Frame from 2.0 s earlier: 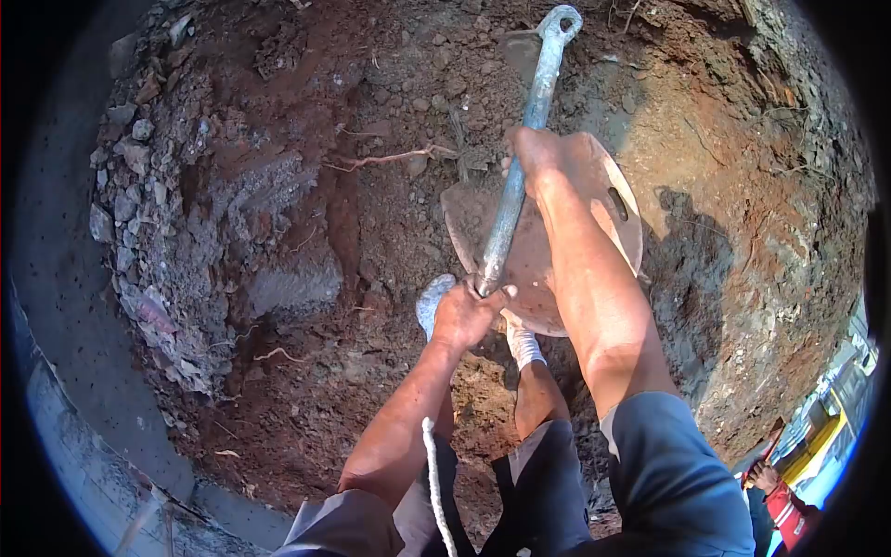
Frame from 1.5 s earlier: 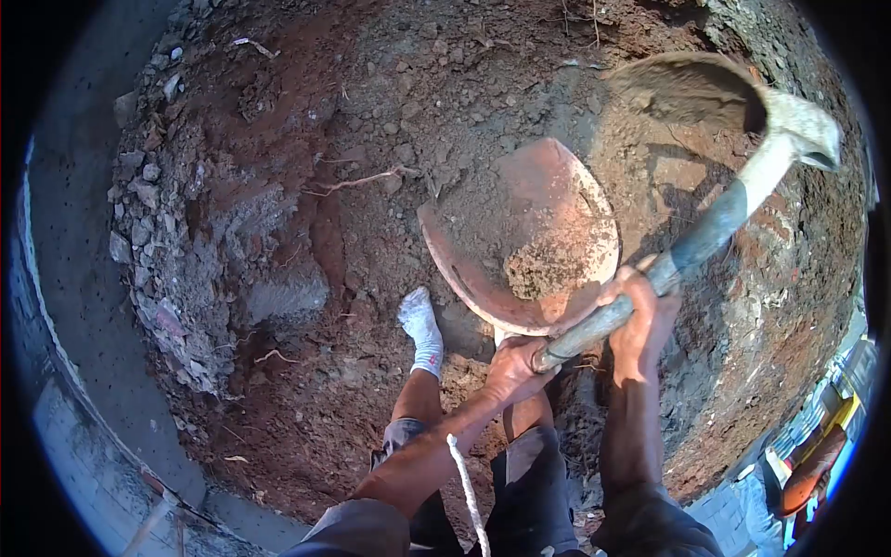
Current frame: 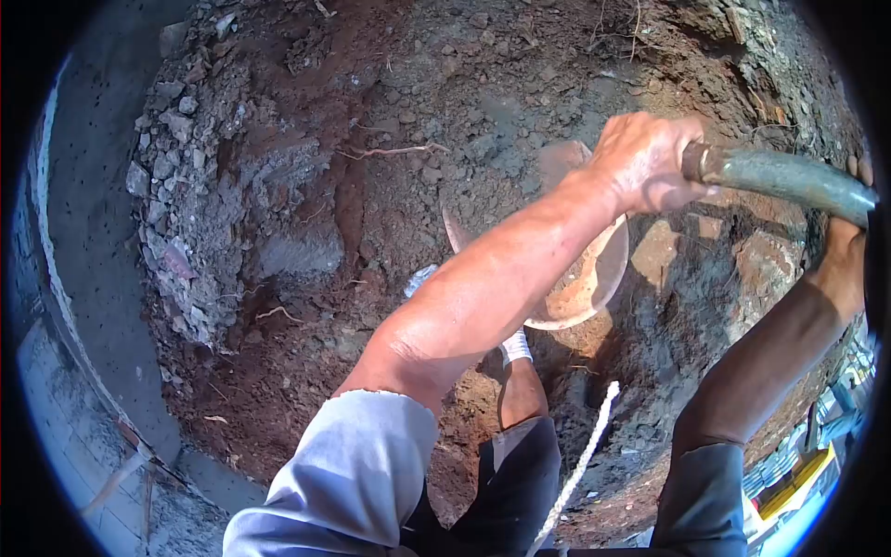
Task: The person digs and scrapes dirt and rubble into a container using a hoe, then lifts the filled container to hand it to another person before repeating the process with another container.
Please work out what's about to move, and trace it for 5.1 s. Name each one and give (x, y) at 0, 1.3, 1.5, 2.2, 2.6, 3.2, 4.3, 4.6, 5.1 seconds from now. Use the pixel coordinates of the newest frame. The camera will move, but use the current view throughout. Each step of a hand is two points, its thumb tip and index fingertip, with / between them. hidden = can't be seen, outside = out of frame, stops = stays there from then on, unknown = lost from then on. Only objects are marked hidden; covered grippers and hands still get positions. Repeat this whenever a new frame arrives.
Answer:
hoe with metal handle: (835, 192) outside (459, 135) (592, 284) (599, 30) (449, 144) (435, 152) (442, 153) (428, 181)
left hand: (694, 199)/(679, 165) (510, 126)/(498, 122) (452, 268)/(448, 267) (514, 398)/(503, 391) (509, 161)/(498, 157) (463, 308)/(450, 316) (434, 268)/(430, 265) (450, 289)/(438, 299) (462, 337)/(462, 341)

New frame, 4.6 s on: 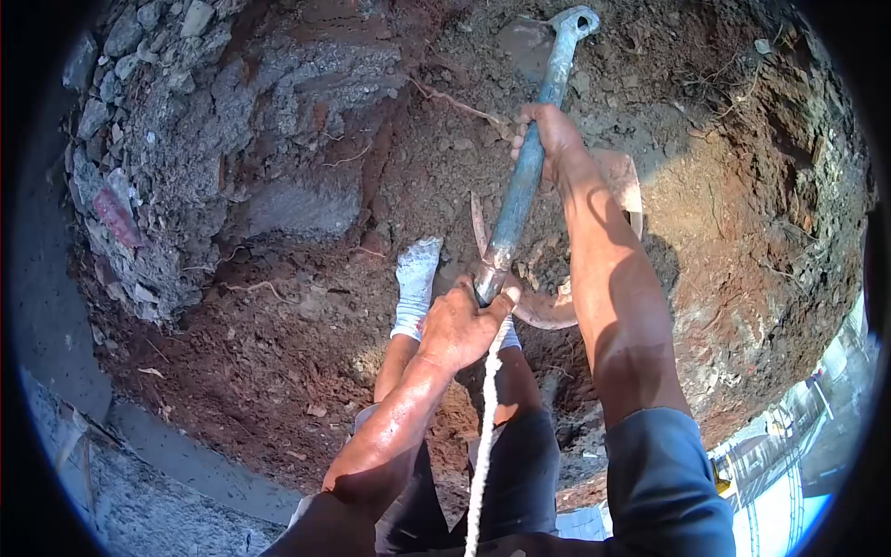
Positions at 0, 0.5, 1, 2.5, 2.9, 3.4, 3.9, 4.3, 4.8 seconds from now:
hoe with metal handle: (539, 132) (507, 157) (553, 262) (535, 179) (622, 304) (701, 170) (578, 151) (578, 266) (777, 265)
left hand: (505, 298)/(478, 300) (499, 350)/(492, 350) (499, 425)/(493, 411) (508, 357)/(480, 354) (512, 427)/(503, 416) (561, 235)/(550, 218) (479, 298)/(447, 291) (506, 416)/(483, 404) (669, 247)/(660, 223)
right hand: (521, 114)/(521, 119) (481, 171)/(487, 178) (522, 328)/(523, 314) (512, 179)/(511, 186) (582, 362)/(588, 344) (683, 158)/(679, 157) (549, 146)/(545, 151) (556, 317)/(557, 313) (785, 244)/(780, 245)

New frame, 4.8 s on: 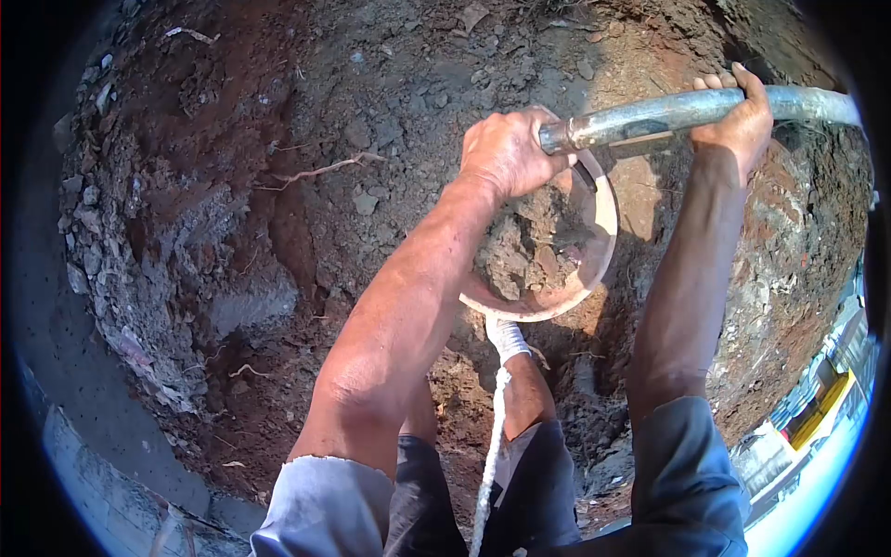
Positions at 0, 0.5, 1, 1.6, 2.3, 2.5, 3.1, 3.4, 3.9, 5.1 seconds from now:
hoe with metal handle: (724, 106) (439, 150) (403, 200) (751, 220) (377, 188) (393, 214) (685, 208) (491, 118) (395, 170) (515, 104)
left hand: (563, 178)/(544, 158) (396, 312)/(376, 313) (421, 372)/(394, 380) (551, 392)/(539, 371) (394, 361)/(382, 366) (404, 386)/(381, 388) (537, 398)/(518, 382) (433, 240)/(418, 238) (376, 345)/(356, 348) (445, 257)/(438, 249)
right hand: (720, 72)/(717, 78) (423, 142)/(425, 144) (388, 209)/(391, 214) (676, 294)/(687, 267) (371, 184)/(374, 190) (378, 212)/(381, 214) (613, 276)/(617, 263) (497, 97)/(496, 101) (379, 177)/(383, 181) (498, 93)/(499, 93)

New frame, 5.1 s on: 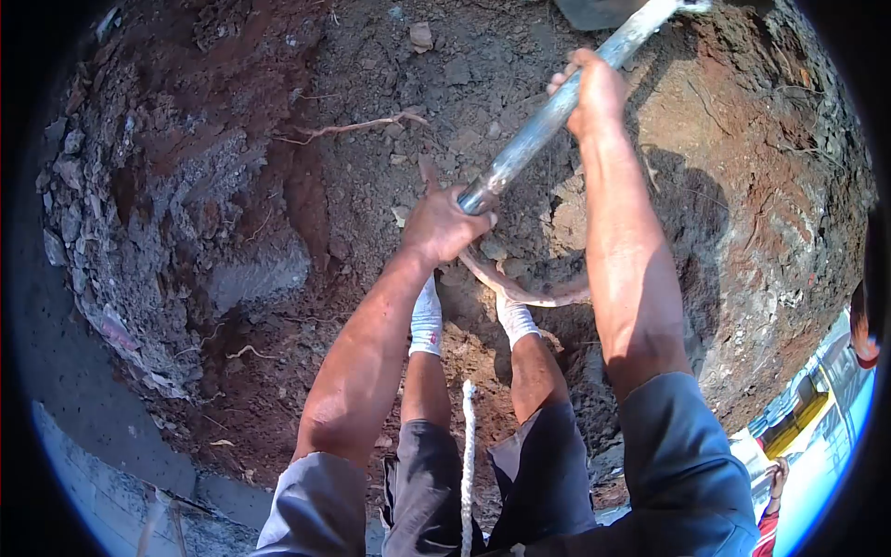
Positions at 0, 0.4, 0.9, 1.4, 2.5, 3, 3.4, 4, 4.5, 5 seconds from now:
hoe with metal handle: (585, 84) (475, 152) (479, 228) (505, 297) (491, 300) (587, 313) (415, 431) (322, 454) (292, 457) (278, 468)
thin twig: hidden hidden hidden hidden hidden hidden hidden (405, 350) (418, 339) (431, 328)
left hand: (491, 234)/(479, 225) (408, 330)/(381, 318) (425, 429)/(396, 418) (371, 414)/(357, 395) (360, 395)/(346, 374) (422, 433)/(406, 415) outside/(345, 544) (333, 550)/(336, 551) outside outside
right hand: (564, 69)/(562, 69) (451, 147)/(453, 154) (454, 252)/(451, 259) (488, 306)/(483, 305) (523, 285)/(526, 286) (616, 293)/(616, 285) (387, 442)/(399, 432) (450, 369)/(443, 337) (403, 370)/(385, 347) (446, 358)/(457, 349)

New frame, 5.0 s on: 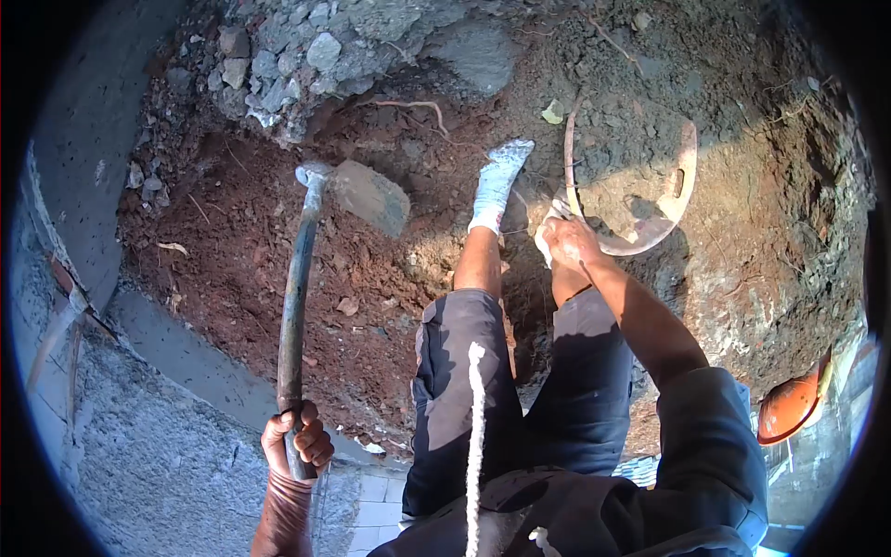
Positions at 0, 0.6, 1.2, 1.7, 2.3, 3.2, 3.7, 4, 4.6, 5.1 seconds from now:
hoe with metal handle: (299, 278) (332, 274) (347, 286) stops
faded pink scoop basket: (629, 174) (629, 174) (630, 169) (645, 190) (712, 442) (632, 467) (651, 492) hidden hidden hidden
bright orange scoop basket: (789, 407) (789, 407) (789, 407) (789, 407) (789, 407) (789, 407) (789, 407) (789, 407) (796, 401) (787, 387)
thin twig: (543, 202) (630, 202) (630, 202) (630, 212) (713, 442) hidden hidden hidden hidden hidden
left hand: (284, 415)/(303, 418) (372, 365)/(362, 364) (581, 162)/(569, 168) (599, 169)/(587, 174) (737, 418)/(733, 409) (819, 371)/(818, 364) (474, 328)/(467, 321) (447, 359)/(462, 349) (807, 403)/(804, 389) (642, 387)/(631, 394)
right hand: (547, 231)/(550, 230) (661, 237)/(676, 229) (684, 182)/(695, 183) (681, 206)/(681, 203) (670, 447)/(665, 436) (600, 454)/(595, 447) (720, 434)/(717, 425) (746, 425)/(742, 417) (805, 436)/(807, 447) (780, 419)/(779, 420)

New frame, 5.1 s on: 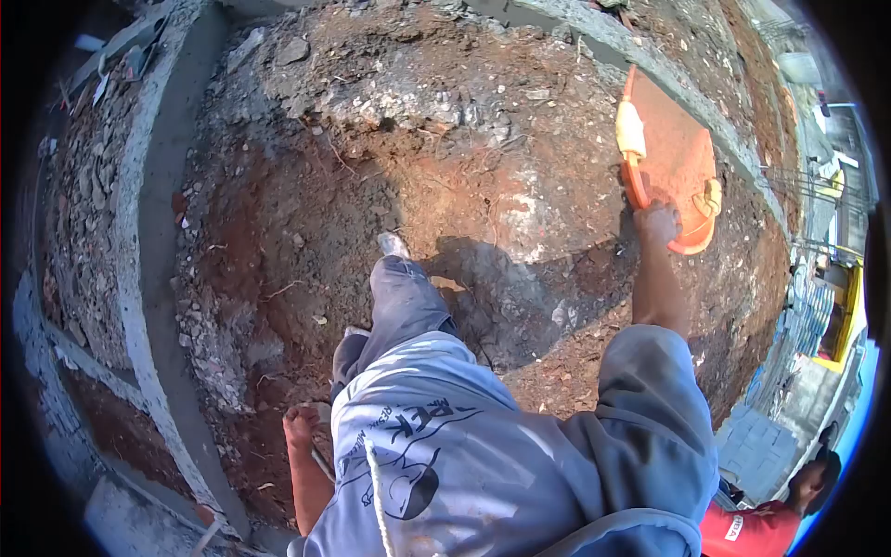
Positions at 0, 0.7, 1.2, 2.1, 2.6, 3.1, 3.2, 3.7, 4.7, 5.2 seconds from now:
hoe with metal handle: (320, 457) (320, 457) (320, 457) (320, 457) (320, 457) (316, 456) (299, 466) (303, 506) (373, 422) hidden
bright orange scoop basket: (668, 160) (554, 294) (412, 263) (373, 313) (375, 300) (386, 341) (375, 357) (365, 383) (373, 332) (373, 332)
left hand: (299, 404)/(300, 408) (291, 449)/(293, 449) (333, 479)/(337, 477) (341, 497)/(346, 494) (331, 509)/(332, 511) (321, 471)/(325, 473) (295, 486)/(297, 488) (317, 532)/(319, 532) (362, 519)/(349, 513) unknown
right hand: (646, 210)/(657, 207) (533, 383)/(542, 372) (412, 348)/(410, 326) (379, 350)/(375, 338) (372, 356)/(370, 339) (366, 430)/(364, 417) (360, 446)/(357, 432) (399, 457)/(396, 446) (346, 460)/(351, 459) unknown

